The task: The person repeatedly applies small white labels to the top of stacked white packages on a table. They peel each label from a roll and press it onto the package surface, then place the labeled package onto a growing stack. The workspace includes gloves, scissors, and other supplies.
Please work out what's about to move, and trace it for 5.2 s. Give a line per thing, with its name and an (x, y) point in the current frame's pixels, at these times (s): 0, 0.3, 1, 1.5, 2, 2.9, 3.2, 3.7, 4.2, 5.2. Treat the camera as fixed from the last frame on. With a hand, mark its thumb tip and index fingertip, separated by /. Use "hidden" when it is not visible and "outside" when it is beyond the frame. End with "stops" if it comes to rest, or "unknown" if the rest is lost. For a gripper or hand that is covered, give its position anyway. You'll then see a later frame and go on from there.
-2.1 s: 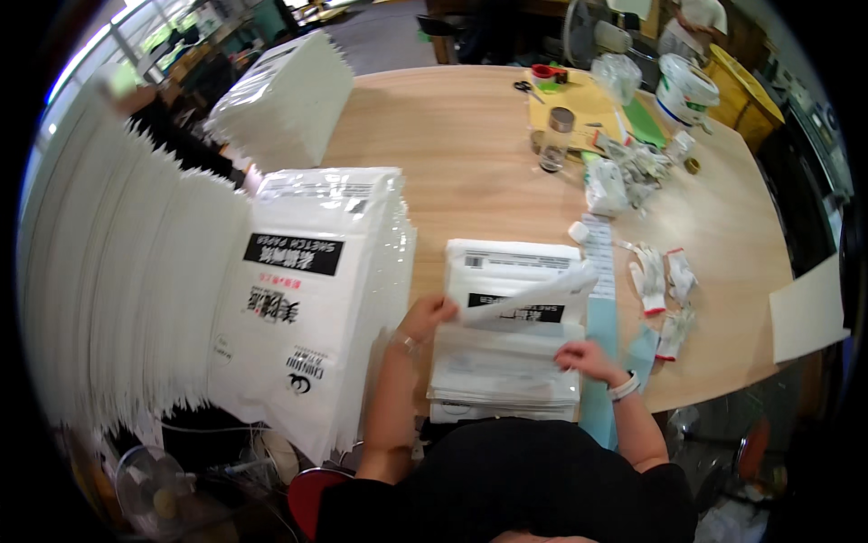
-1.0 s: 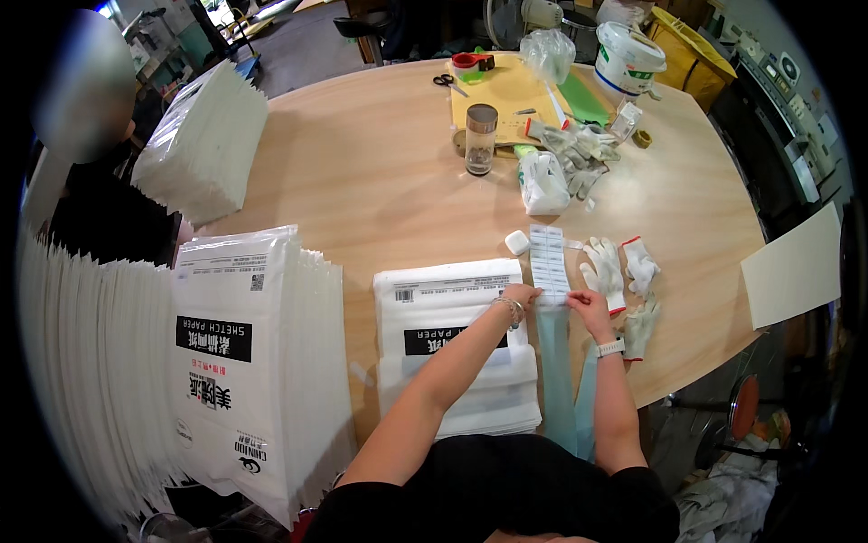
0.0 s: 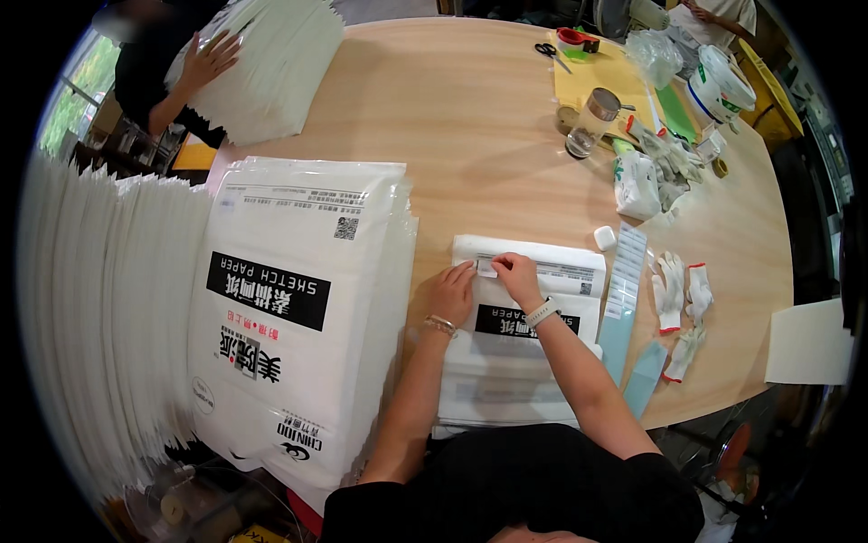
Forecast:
white sketch paper bag: (513, 305) (513, 305) (513, 305) (529, 301) (525, 364) (518, 357) stops
small white label: hidden hidden hidden hidden hidden (618, 305) (619, 311) (490, 267) (483, 267) hidden
left hand: (467, 283)/(472, 272) (468, 284)/(474, 273) (470, 289)/(480, 269) (470, 264)/(468, 249) (468, 388)/(482, 356) (613, 295)/(607, 297) (595, 290)/(592, 287) (468, 284)/(471, 273) (469, 284)/(472, 275) (473, 266)/(471, 253)
right hand: (494, 264)/(495, 262) (492, 261)/(494, 260) (487, 266)/(498, 251) (612, 310)/(624, 298) (621, 317)/(630, 311) (624, 313)/(628, 307) (623, 317)/(626, 312) (501, 267)/(501, 265) (493, 263)/(495, 262) (609, 303)/(617, 296)

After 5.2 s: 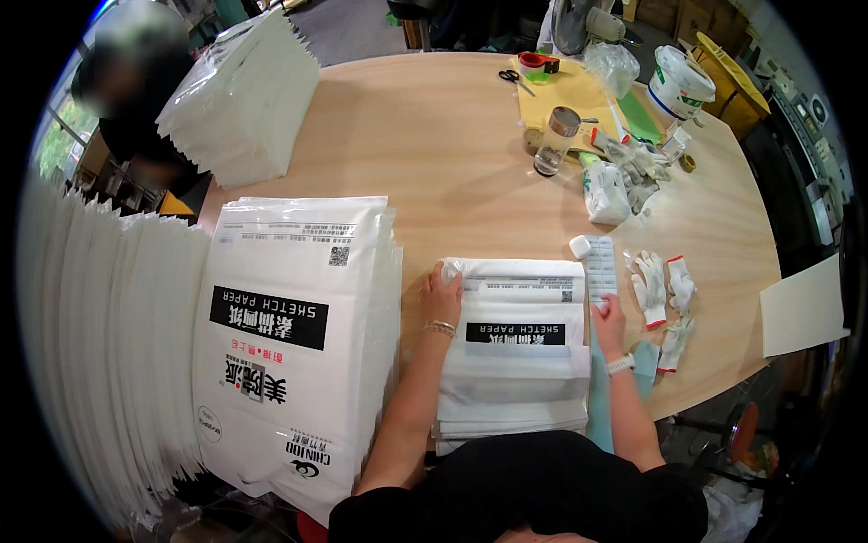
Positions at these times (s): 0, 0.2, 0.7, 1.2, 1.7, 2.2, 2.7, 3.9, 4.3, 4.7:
white sketch paper bag: (515, 315) (514, 314) (519, 379) (510, 377) (508, 383) (493, 363) (500, 354) (497, 352) (517, 375) (514, 377)
left hand: (458, 288)/(456, 277) (460, 291)/(458, 277) (461, 412)/(470, 392) (452, 383)/(448, 378) (435, 399)/(431, 393) (457, 384)/(441, 361) (475, 346)/(468, 344) (481, 358)/(472, 337) (446, 404)/(456, 403) (471, 422)/(483, 418)
right hand: (593, 308)/(600, 300) (617, 330)/(622, 325) (606, 305)/(612, 300) (595, 339)/(598, 326) (516, 418)/(513, 410) (535, 377)/(534, 380) (540, 378)/(539, 365) (476, 336)/(480, 332) (514, 415)/(501, 400) (617, 321)/(618, 323)

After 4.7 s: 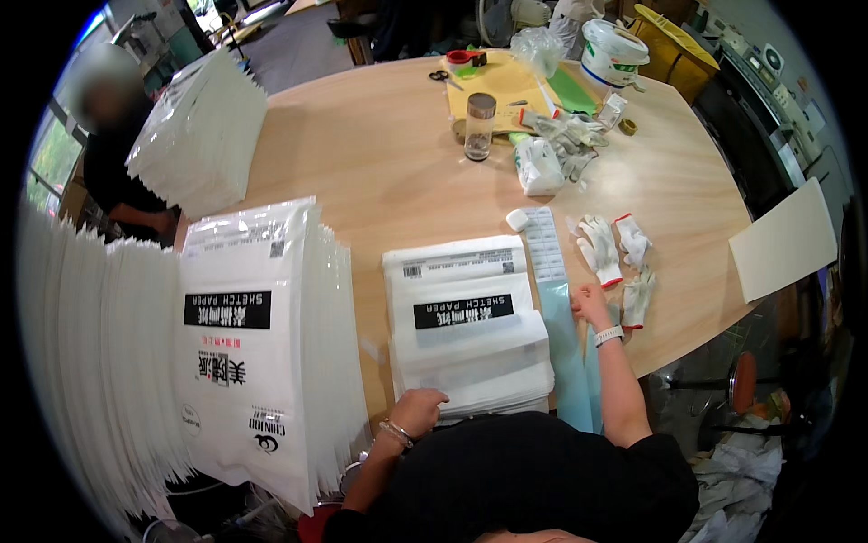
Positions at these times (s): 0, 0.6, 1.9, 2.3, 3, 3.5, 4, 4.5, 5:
small white earbud case: (517, 220) (517, 220) (517, 220) (517, 220) (517, 220) (517, 220) (517, 220) (517, 220) (543, 237)
small white label: hidden hidden (563, 274) (546, 259) (416, 276) (415, 275) (415, 275) hidden hidden
left hand: (433, 402)/(444, 396) (515, 268)/(519, 274) (535, 265)/(531, 272) (528, 267)/(522, 264) (409, 297)/(408, 291) (412, 297)/(411, 292) (414, 299)/(414, 292) (402, 279)/(400, 272) (407, 340)/(393, 312)
right hand: (573, 288)/(575, 290) (563, 263)/(562, 250) (571, 277)/(573, 274) (555, 261)/(554, 260) (422, 271)/(424, 269) (422, 270)/(423, 269) (428, 268)/(436, 249) (548, 246)/(548, 233) (541, 251)/(543, 230)

